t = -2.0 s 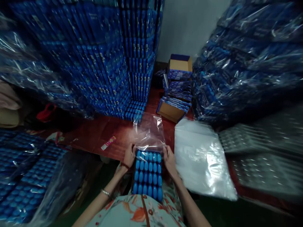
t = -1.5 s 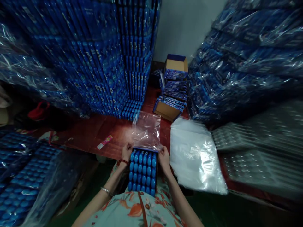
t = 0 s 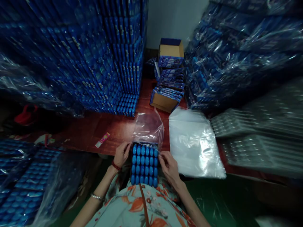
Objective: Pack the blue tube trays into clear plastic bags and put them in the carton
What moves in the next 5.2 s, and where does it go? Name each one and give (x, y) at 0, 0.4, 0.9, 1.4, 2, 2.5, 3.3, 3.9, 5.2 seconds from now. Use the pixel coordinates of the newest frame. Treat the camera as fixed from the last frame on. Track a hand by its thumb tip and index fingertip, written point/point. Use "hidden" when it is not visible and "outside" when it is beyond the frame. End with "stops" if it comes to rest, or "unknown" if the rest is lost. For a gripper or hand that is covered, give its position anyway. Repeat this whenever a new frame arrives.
box of blue tubes: (145, 165) (144, 164) (143, 155) (144, 148) (145, 153) (149, 134) (148, 132) (144, 133) (146, 129)
clear plastic bag: (148, 129) (146, 151) (143, 147) (144, 141) (144, 143) (149, 123) (148, 119) (142, 126) (149, 126)
left hand: (130, 146)/(132, 147) (125, 174)/(129, 173) (127, 164)/(127, 170) (125, 159)/(127, 160) (124, 160)/(126, 164) (127, 110)/(130, 112) (128, 104)/(133, 103) (129, 102)/(134, 102) (137, 143)/(147, 144)
right hand: (161, 158)/(159, 157) (167, 181)/(160, 179) (157, 173)/(156, 179) (160, 162)/(157, 153) (166, 155)/(162, 157) (179, 107)/(174, 112) (178, 95)/(179, 100) (132, 106)/(127, 102) (172, 114)/(161, 113)

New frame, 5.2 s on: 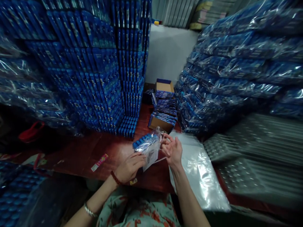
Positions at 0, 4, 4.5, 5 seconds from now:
large plastic carton liner: (47, 202) outside outside outside
left hand: (139, 165)/(149, 166) outside outside outside
right hand: (170, 136)/(161, 135) (119, 170)/(121, 163) (119, 170)/(121, 163) outside

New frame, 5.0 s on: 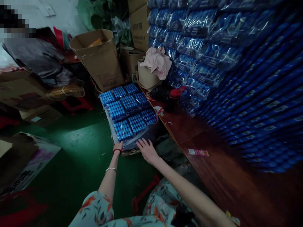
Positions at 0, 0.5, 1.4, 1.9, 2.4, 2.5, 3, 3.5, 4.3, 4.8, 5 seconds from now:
large plastic carton liner: (135, 140) (131, 142) (132, 140) (133, 139) (128, 141) (128, 141) (129, 142) (135, 139) (171, 146) stops
right hand: (143, 150)/(137, 143) (135, 139)/(133, 141) (122, 139)/(117, 140) (120, 143)/(116, 142) (126, 142)/(123, 135) (132, 140)/(129, 139) (130, 133)/(128, 135) (151, 150)/(149, 152) outside outside outside

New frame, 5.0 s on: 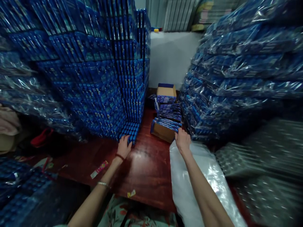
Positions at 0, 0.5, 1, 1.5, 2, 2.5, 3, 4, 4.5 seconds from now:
bundle of blue tubes: (130, 132) (130, 132) (130, 132) (130, 135) (142, 146) (146, 172) (149, 172) (149, 178) (149, 178)
shallow blue cardboard tray: (164, 132) (162, 131) (143, 166) (142, 173) (142, 173) (142, 173) (148, 179) hidden hidden
clear plastic bag: (201, 183) (201, 183) (201, 183) (201, 183) (201, 183) (201, 183) (201, 183) (197, 173) (159, 151)
left hand: (130, 143)/(130, 138) (121, 146)/(121, 143) (125, 144)/(119, 139) (132, 146)/(123, 138) (142, 166)/(131, 150) (147, 199)/(144, 173) (141, 192)/(145, 172) unknown
right hand: (176, 133)/(178, 131) (179, 134)/(180, 138) (155, 163)/(157, 169) (136, 126)/(138, 126) (148, 133)/(150, 131) (146, 156)/(147, 151) (174, 179)/(175, 168) (180, 163)/(179, 156) (168, 150)/(165, 147)

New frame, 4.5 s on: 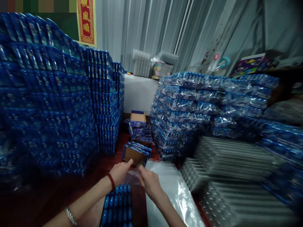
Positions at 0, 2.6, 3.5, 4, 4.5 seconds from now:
bundle of blue tubes: (117, 207) (117, 207) (110, 217) (107, 226) (98, 185)
shallow blue cardboard tray: hidden outside outside outside (110, 192)
clear plastic bag: (133, 180) (128, 192) outside outside (115, 177)
left hand: (126, 172)/(130, 166) outside outside unknown
right hand: (141, 175)/(138, 173) outside/(131, 215) outside outside (134, 165)/(131, 165)

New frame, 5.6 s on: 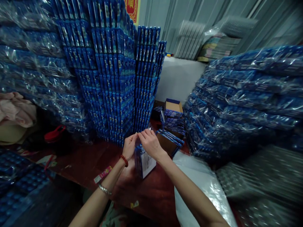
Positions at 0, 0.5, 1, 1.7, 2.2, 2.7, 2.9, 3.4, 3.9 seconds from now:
bundle of blue tubes: (143, 158) (141, 156) (142, 156) (135, 150) (135, 154) (136, 157) (135, 156) (138, 161) (124, 197)
shallow blue cardboard tray: (147, 163) (145, 162) (146, 162) (135, 158) (138, 161) (137, 165) (137, 163) (137, 172) (123, 215)
clear plastic bag: (146, 154) (143, 153) (144, 150) (137, 146) (138, 153) (137, 159) (137, 158) (138, 166) (124, 199)
left hand: (139, 133)/(142, 138) (130, 131)/(135, 135) (138, 138)/(141, 137) (125, 127)/(129, 130) (130, 169)/(137, 169) (124, 173)/(130, 173) (125, 172)/(129, 171) (121, 153)/(129, 152) (112, 197)/(109, 185)
right hand: (139, 136)/(138, 136) (135, 136)/(133, 134) (139, 133)/(137, 134) (145, 159)/(135, 145) (155, 149)/(151, 144) (150, 149)/(150, 153) (148, 148)/(147, 151) (150, 157)/(150, 162) (137, 186)/(136, 197)

